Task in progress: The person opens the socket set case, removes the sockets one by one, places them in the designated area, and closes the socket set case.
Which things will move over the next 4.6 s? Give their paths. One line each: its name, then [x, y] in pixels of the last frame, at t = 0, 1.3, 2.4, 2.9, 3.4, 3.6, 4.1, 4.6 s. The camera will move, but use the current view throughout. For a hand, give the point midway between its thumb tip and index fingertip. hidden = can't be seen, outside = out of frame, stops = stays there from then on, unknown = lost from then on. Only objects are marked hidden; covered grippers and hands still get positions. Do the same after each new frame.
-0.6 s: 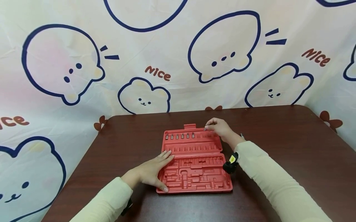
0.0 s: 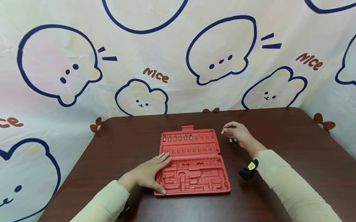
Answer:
small silver bit socket: [222, 131] [246, 139] stops
right hand: [220, 128] [242, 135] [239, 135] [240, 134] [242, 132] [240, 131] [223, 130] [204, 131]

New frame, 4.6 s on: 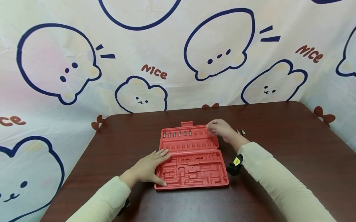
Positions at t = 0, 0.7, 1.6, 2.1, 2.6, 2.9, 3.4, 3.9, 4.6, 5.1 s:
small silver bit socket: [190, 133] [190, 133] [190, 133] [191, 133] [190, 133] [190, 131] [194, 127] [207, 128] [236, 128] [248, 129]
right hand: [203, 126] [190, 125] [188, 130] [187, 129] [185, 130] [186, 127] [191, 123] [203, 123] [231, 123] [243, 125]

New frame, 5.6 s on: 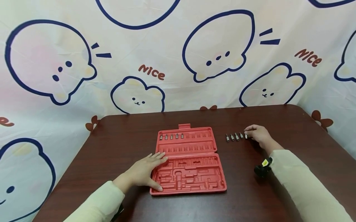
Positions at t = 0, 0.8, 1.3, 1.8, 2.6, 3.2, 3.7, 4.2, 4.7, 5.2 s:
right hand: [241, 132] [242, 132] [244, 130] [235, 125] [198, 128] [183, 129] [179, 134] stops

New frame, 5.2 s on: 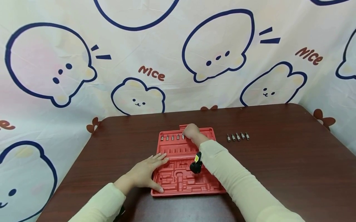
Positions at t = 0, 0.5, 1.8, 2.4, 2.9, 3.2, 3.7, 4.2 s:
small silver bit socket: [183, 137] [183, 137] [218, 131] [247, 134] [253, 137] stops
right hand: [181, 133] [180, 132] [214, 125] [244, 128] [249, 131] stops

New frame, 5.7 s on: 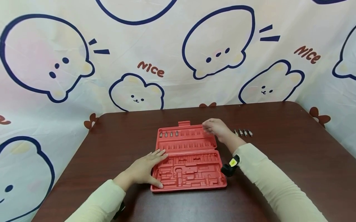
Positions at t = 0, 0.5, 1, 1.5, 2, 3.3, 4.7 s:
small silver bit socket: [177, 134] [177, 134] [177, 134] [177, 134] [177, 134] [202, 129] [256, 131]
right hand: [199, 124] [181, 126] [175, 129] [175, 131] [173, 130] [199, 124] [252, 126]

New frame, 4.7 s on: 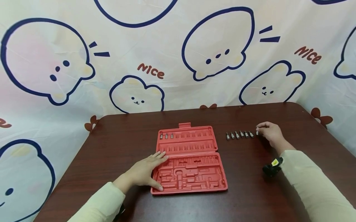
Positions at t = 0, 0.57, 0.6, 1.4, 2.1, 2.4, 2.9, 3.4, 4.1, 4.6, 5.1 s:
right hand: [253, 127] [252, 130] [252, 130] [254, 128] [239, 124] [224, 125] [199, 127] [181, 127] [170, 134] stops

